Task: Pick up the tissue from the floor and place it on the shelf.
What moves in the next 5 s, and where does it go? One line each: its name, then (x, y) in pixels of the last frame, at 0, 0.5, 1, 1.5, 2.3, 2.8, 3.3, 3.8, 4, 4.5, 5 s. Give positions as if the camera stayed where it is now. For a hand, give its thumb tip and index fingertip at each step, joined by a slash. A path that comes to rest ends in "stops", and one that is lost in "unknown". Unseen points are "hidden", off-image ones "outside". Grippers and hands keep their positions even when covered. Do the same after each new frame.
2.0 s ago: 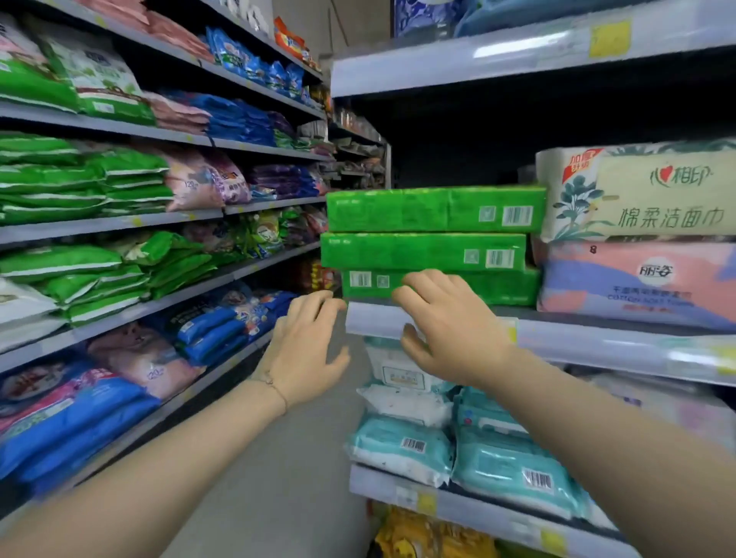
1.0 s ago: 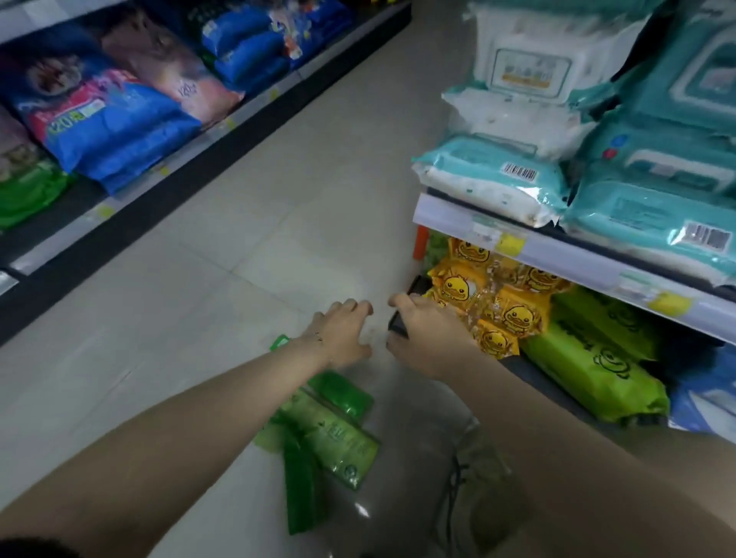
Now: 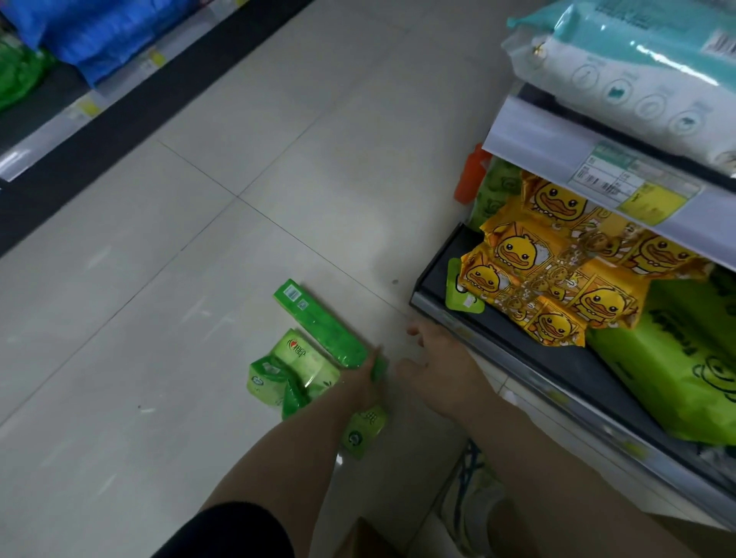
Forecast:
green tissue pack: (327, 328) (305, 318) (327, 282) (328, 152) hidden hidden hidden hidden hidden hidden hidden
left hand: (390, 384)/(376, 342) (358, 328)/(350, 334) (340, 319)/(339, 320) (437, 335)/(459, 228) unknown
right hand: (398, 352)/(406, 321) (392, 349)/(397, 319) (392, 335)/(396, 303) (401, 238)/(491, 71) unknown

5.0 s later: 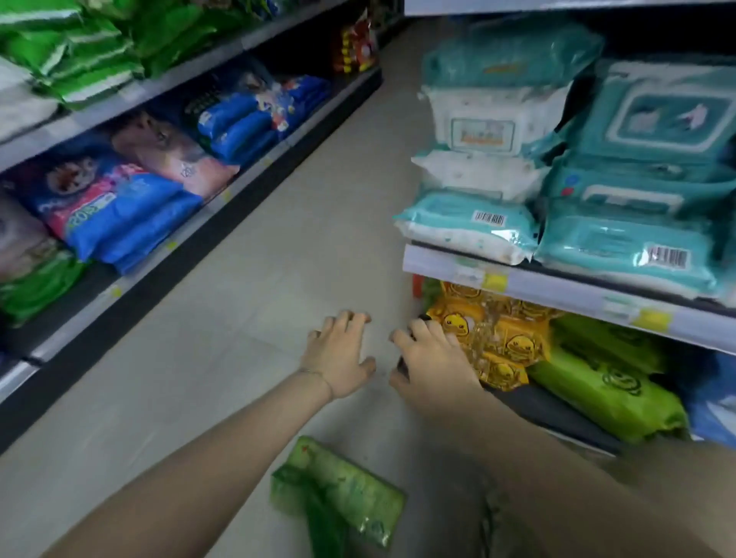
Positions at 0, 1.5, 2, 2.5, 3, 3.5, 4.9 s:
green tissue pack: (347, 489) hidden (337, 434) (337, 381) (297, 296) (334, 76) outside
right hand: (394, 367)/(393, 337) (361, 417)/(362, 400) (357, 411)/(358, 394) (368, 394)/(366, 358) (337, 393)/(342, 307) (431, 147)/outside outside

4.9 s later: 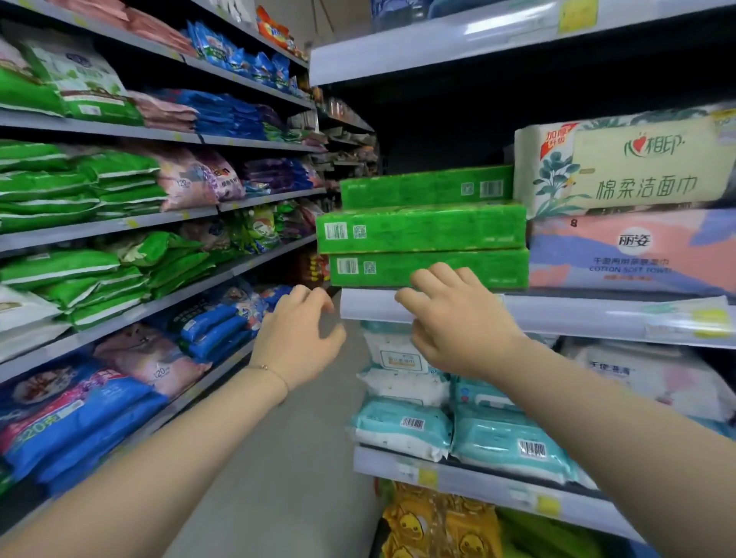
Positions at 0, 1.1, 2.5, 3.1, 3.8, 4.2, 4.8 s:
green tissue pack: hidden outside outside (290, 454) (340, 275) (382, 199) (389, 201)
left hand: (341, 321)/(331, 309) outside outside (261, 463)/(299, 449) (232, 245)/(258, 238) (329, 194)/(295, 211) (366, 222)/(269, 155)
right hand: (425, 330)/(421, 308) outside outside (339, 540)/(349, 439) (414, 318)/(410, 234) (452, 188)/(448, 139) (433, 222)/(452, 144)

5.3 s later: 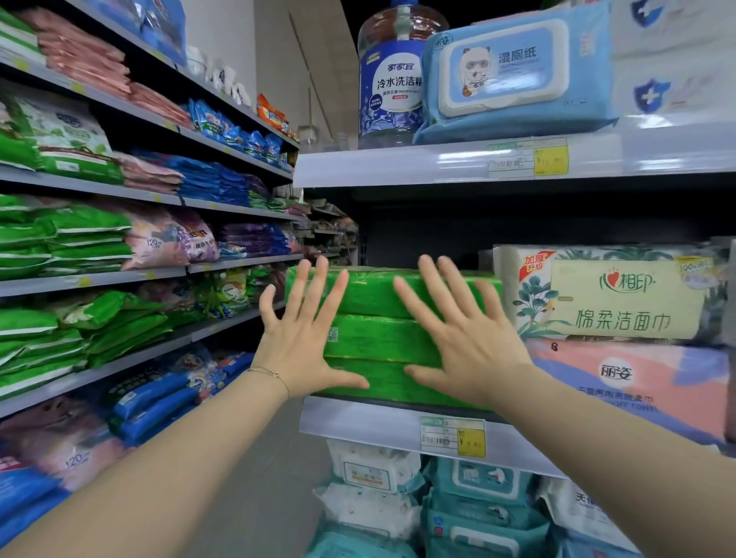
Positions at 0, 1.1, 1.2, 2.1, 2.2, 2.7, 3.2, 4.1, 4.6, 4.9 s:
left hand: (373, 380)/(340, 270) (538, 391)/(548, 296) (575, 391)/(576, 291) outside outside outside outside (567, 351)/(508, 304) (447, 325)/(406, 297) (309, 291)/(264, 293)
right hand: (407, 371)/(406, 279) (565, 390)/(575, 305) (585, 393)/(610, 301) outside outside outside outside (626, 369)/(708, 314) (521, 411)/(531, 347) (444, 390)/(480, 319)

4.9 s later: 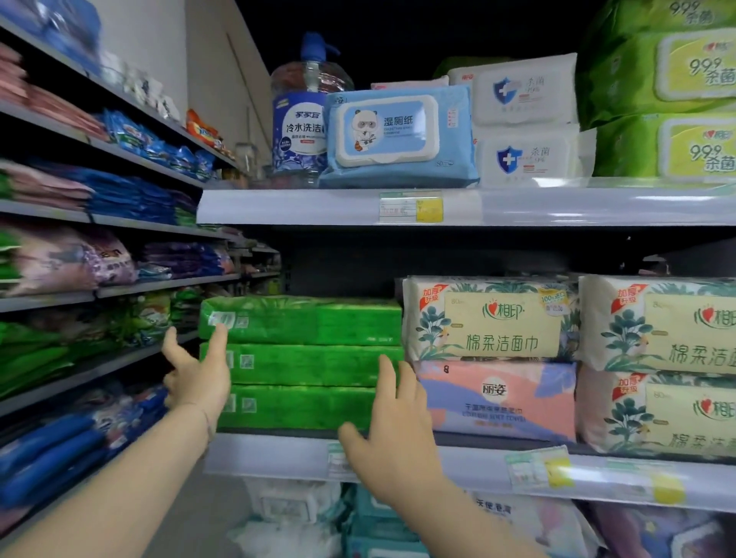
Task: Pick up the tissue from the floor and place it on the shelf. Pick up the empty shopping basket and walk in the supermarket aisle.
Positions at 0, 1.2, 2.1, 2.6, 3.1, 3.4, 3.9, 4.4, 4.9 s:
left hand: (218, 324)/(169, 327) (322, 367)/(304, 330) outside outside outside outside outside outside outside
right hand: (347, 417)/(382, 347) (401, 421)/(411, 387) outside outside outside outside unknown

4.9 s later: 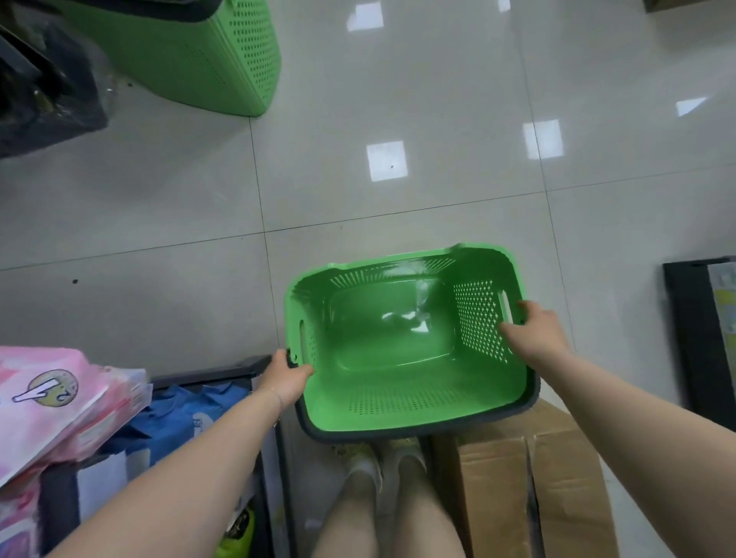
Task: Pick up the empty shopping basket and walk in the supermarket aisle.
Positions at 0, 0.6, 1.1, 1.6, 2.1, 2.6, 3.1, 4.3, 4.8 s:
green shopping basket: (408, 342) (400, 347) (384, 328) hidden hidden hidden hidden hidden hidden
left hand: (309, 367)/(288, 351) (305, 353)/(289, 351) (241, 312)/(232, 326) unknown
right hand: (499, 327)/(517, 303) (491, 318)/(514, 321) (528, 292)/(548, 299) unknown

